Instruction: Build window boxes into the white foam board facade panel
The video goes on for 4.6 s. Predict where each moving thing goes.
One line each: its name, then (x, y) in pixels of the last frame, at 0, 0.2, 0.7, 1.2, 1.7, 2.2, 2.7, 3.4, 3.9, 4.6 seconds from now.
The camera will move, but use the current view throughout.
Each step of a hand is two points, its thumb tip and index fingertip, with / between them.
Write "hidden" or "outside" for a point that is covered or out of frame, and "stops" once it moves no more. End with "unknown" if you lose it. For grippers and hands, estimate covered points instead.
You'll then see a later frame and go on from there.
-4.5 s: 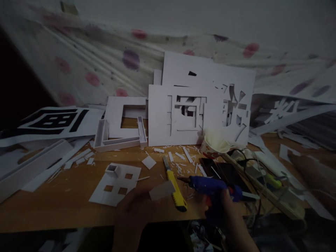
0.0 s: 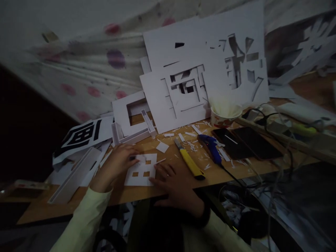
right hand: (153, 207)/(149, 179) (155, 207)/(150, 181) (157, 203)/(150, 180) stops

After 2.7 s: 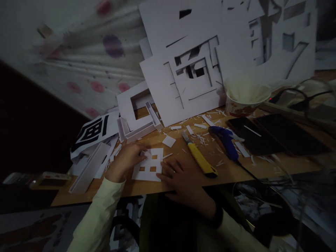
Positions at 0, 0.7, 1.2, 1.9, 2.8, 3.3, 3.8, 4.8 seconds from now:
small white foam strip: (148, 154) (147, 154) (147, 154) (147, 154) (146, 161) (146, 156) (148, 155) hidden
left hand: (144, 155)/(147, 152) (144, 155)/(147, 152) (144, 155)/(148, 151) (144, 155)/(149, 152) (141, 164)/(131, 157) (145, 168)/(133, 160) (149, 168)/(139, 155) (150, 169)/(143, 154)
right hand: (165, 197)/(156, 176) (166, 197)/(157, 176) (166, 198)/(157, 176) (166, 198)/(157, 176) (162, 169)/(158, 156) (152, 160)/(148, 150) stops

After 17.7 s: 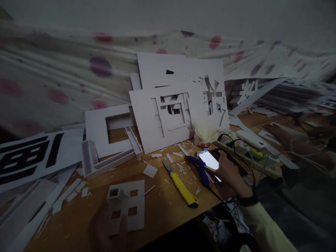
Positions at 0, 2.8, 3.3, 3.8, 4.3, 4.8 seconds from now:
small white foam strip: hidden (121, 196) (124, 193) (127, 191) stops
black smartphone: (211, 162) (225, 163) (225, 163) (225, 163) (225, 163) hidden
left hand: (123, 211)/(111, 202) (123, 211)/(113, 200) (125, 208)/(118, 193) (119, 198)/(120, 189) (121, 192)/(122, 189) (122, 191)/(124, 189)

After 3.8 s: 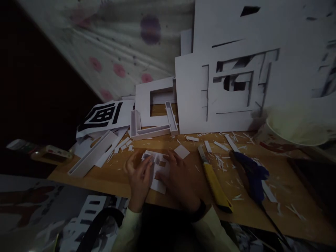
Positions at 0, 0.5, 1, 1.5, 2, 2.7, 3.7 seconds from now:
right hand: (160, 171)/(164, 152) (157, 164)/(159, 149) (158, 162)/(161, 148) (158, 162)/(161, 149) (156, 164)/(157, 153) (157, 165)/(159, 152) (159, 166)/(161, 151)

